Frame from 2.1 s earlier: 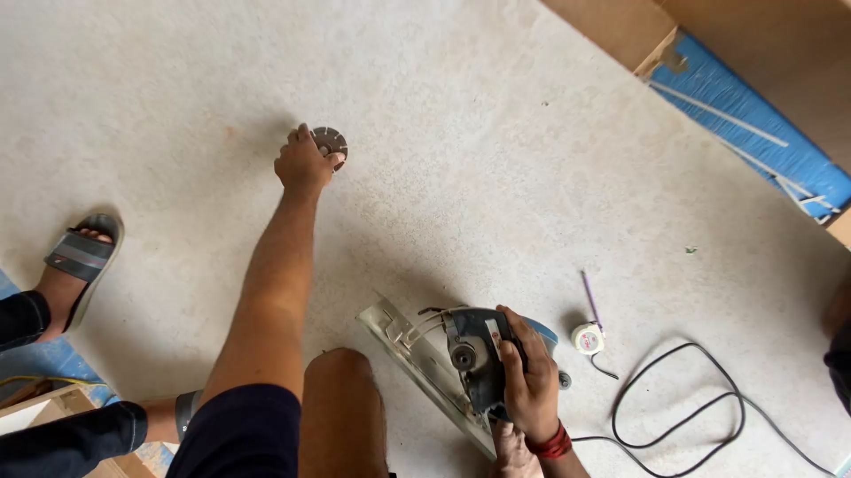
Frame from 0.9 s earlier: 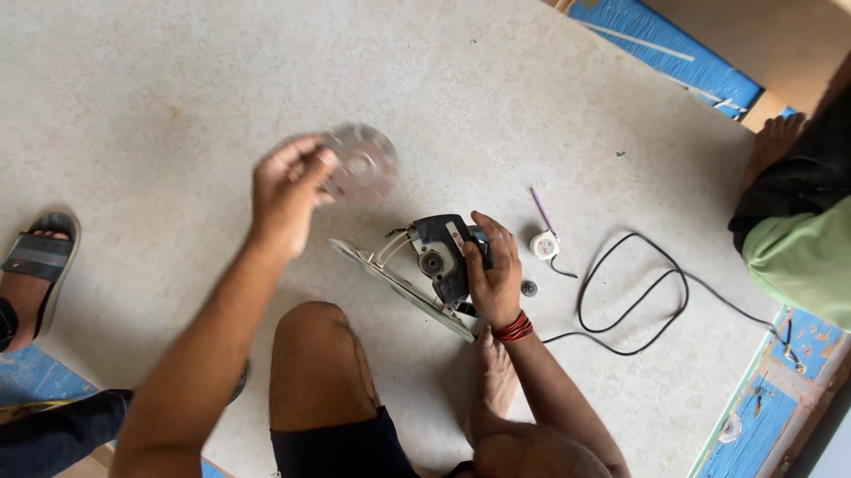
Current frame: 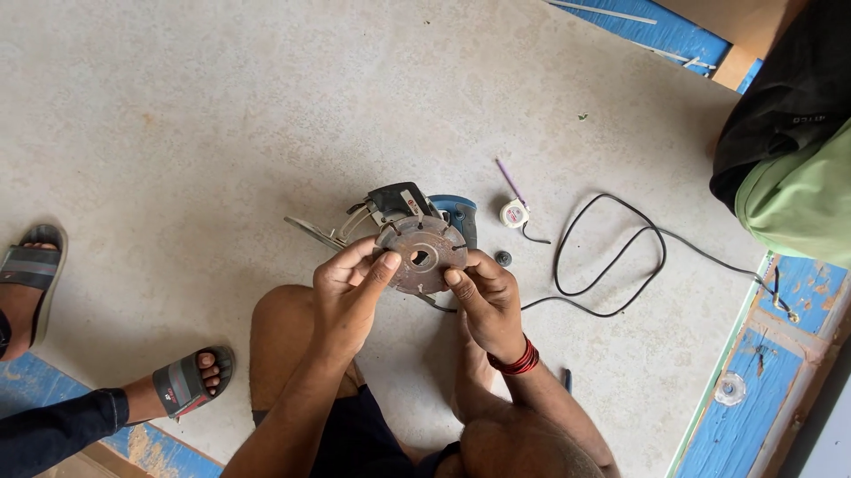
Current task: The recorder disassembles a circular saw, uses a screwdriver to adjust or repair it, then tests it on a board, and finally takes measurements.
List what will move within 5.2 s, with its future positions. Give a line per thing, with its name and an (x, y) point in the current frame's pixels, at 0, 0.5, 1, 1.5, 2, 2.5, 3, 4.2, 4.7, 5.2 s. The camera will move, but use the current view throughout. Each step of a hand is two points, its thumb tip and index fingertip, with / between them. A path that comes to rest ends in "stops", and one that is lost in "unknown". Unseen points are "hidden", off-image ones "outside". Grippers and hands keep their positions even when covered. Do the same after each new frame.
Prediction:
segmented circular saw blade: (420, 256) (434, 285) (428, 286) (403, 272) (404, 273) (406, 276) (402, 271) (412, 251) (370, 270) (354, 295)
left hand: (391, 260)/(398, 240) (409, 288)/(409, 292) (410, 294)/(412, 290) (383, 269)/(383, 262) (380, 273)/(382, 264) (383, 280)/(388, 286) (361, 282)/(385, 266) (330, 266)/(344, 259) (354, 287)/(365, 281) (338, 305)/(351, 302)
right hand: (452, 278)/(441, 266) (460, 285)/(463, 293) (446, 291)/(459, 299) (426, 291)/(431, 277) (429, 283)/(421, 280) (432, 278)/(426, 277) (424, 297)/(425, 300) (436, 266)/(441, 243) (424, 272)/(427, 242) (430, 271)/(435, 234)

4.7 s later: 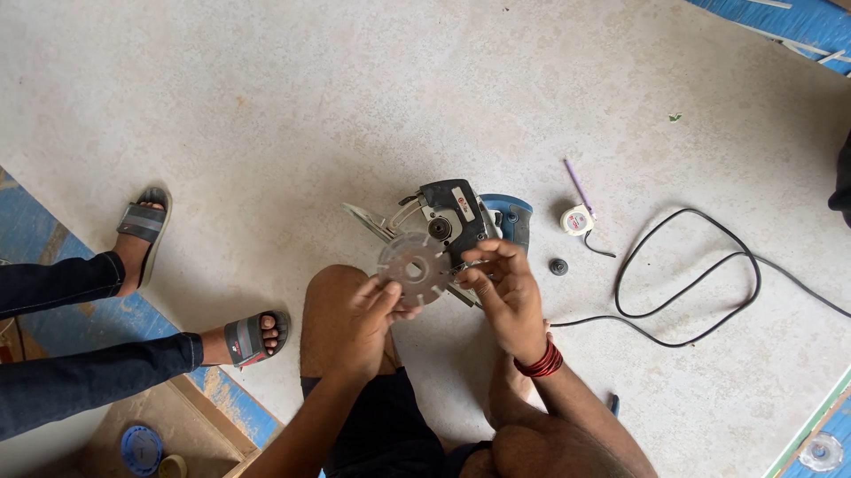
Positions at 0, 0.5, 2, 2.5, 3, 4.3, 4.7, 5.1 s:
segmented circular saw blade: (415, 270) (398, 291) (429, 250) (433, 245) (435, 243) (437, 239) stops
left hand: (396, 285)/(409, 280) (381, 299)/(395, 297) (407, 280)/(409, 274) (413, 276)/(415, 278) (420, 240)/(411, 220) (431, 240)/(425, 225) (436, 245)/(431, 234) (419, 240)/(419, 230)
right hand: (468, 280)/(475, 249) (473, 280)/(484, 242) (474, 284)/(479, 254) (475, 282)/(481, 255) (475, 280)/(482, 252) (507, 270)/(513, 248) (579, 260)/(581, 247) (552, 274)/(563, 261)

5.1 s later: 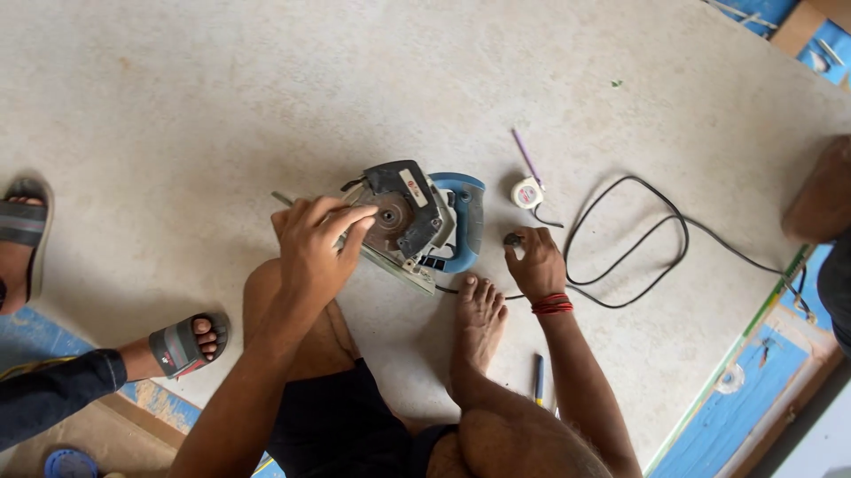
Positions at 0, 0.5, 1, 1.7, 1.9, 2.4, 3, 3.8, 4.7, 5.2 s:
blue and black circular saw: (410, 220) (389, 221) stops
round dark flange bolt: (512, 242) (398, 225) (371, 226) (368, 228) (368, 227) (369, 228) (367, 229) stops
left hand: (372, 225)/(371, 214) (293, 275)/(281, 258) (289, 268)/(284, 261) stops
right hand: (508, 246)/(519, 232) (410, 227)/(414, 203) (385, 235)/(380, 209) (378, 239)/(392, 212) (379, 236)/(388, 213) (388, 225)/(375, 212) (378, 240)/(385, 213) (380, 238)/(370, 217) (373, 239)/(357, 208) (375, 227)/(378, 219)

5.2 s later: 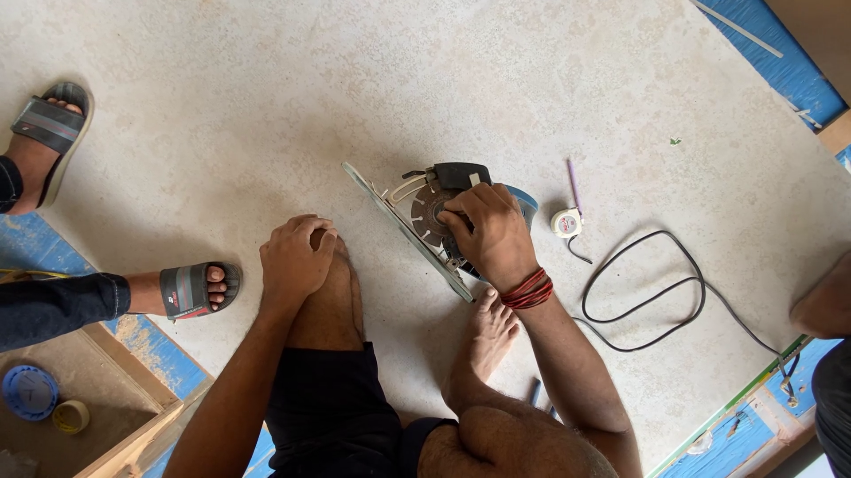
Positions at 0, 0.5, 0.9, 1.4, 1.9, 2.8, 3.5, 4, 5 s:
blue and black circular saw: (448, 212) (448, 212) (448, 212) (448, 212) (448, 212) (463, 221) stops
left hand: (333, 234)/(327, 227) (333, 235)/(327, 226) (333, 234)/(327, 227) (331, 234)/(324, 226) (321, 237)/(321, 218) (455, 223)/(438, 210) (456, 217)/(444, 208) (464, 214)/(439, 206) (459, 218)/(448, 209)
right hand: (444, 215)/(447, 208) (444, 222)/(441, 195) (437, 226)/(452, 175) (450, 218)/(442, 174) (445, 217)/(437, 190) (595, 265)/(603, 246) (534, 397)/(573, 386) (529, 338)/(547, 324) (502, 321)/(508, 306)

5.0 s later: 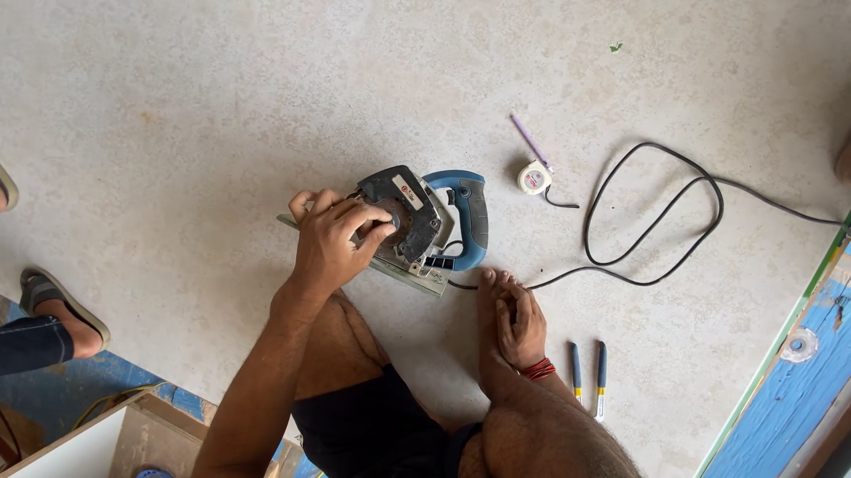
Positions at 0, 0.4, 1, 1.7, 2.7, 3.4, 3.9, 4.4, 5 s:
left hand: (395, 227)/(382, 223) (398, 223)/(381, 222) (394, 222)/(380, 223) (388, 218)/(373, 219) (320, 174)/(320, 160) (321, 168)/(320, 157) (315, 181)/(311, 169) (309, 210)/(289, 192) (382, 236)/(367, 241)
right hand: (502, 301)/(504, 284) (500, 300)/(503, 283) (498, 293)/(500, 284) (486, 223)/(497, 197) (461, 215)/(492, 176) (458, 216)/(485, 175) (459, 219)/(483, 184) (457, 224)/(486, 193) (593, 348)/(612, 336)

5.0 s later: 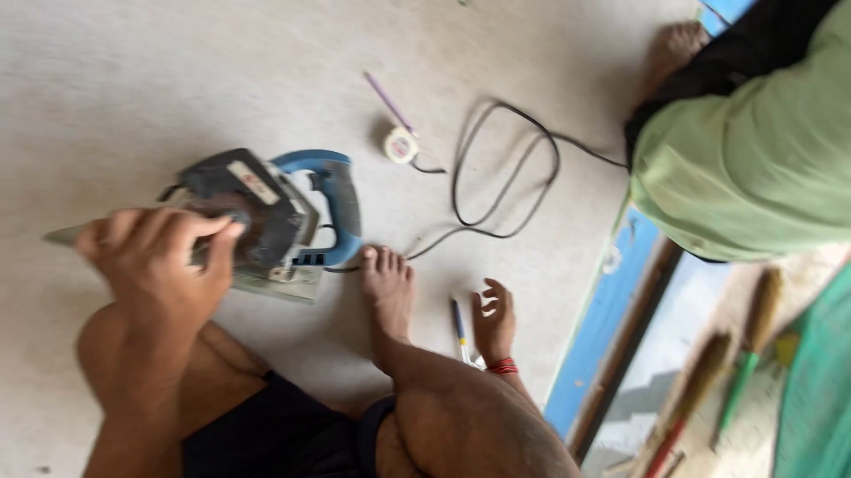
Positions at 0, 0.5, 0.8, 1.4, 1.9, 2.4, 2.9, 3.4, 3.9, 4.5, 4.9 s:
blue and black circular saw: (266, 219) (265, 218) (250, 228) (210, 272) (210, 272) (210, 272) (210, 272) (227, 262) (219, 251) (204, 243) (206, 256)
blue-handled pincers: (465, 337) (455, 319) (426, 325) hidden outside outside outside hidden hidden hidden hidden
left hand: (229, 225)/(208, 234) (239, 215)/(213, 230) (205, 221)/(198, 231) (231, 239)/(257, 229) (198, 231)/(216, 229) (210, 237)/(219, 227) (171, 242)/(150, 200) (199, 226)/(199, 225) (189, 204)/(183, 214) (185, 212)/(188, 232) (189, 215)/(180, 242)
right hand: (472, 296)/(487, 281) (453, 318)/(478, 290) (458, 286)/(459, 272) (246, 259)/(95, 244) (246, 267)/(115, 209) (167, 297)/(3, 160) (160, 292)/(53, 145) (141, 317)/(86, 179) (114, 344)/(70, 165) (105, 310)/(22, 168) (93, 364)/outside

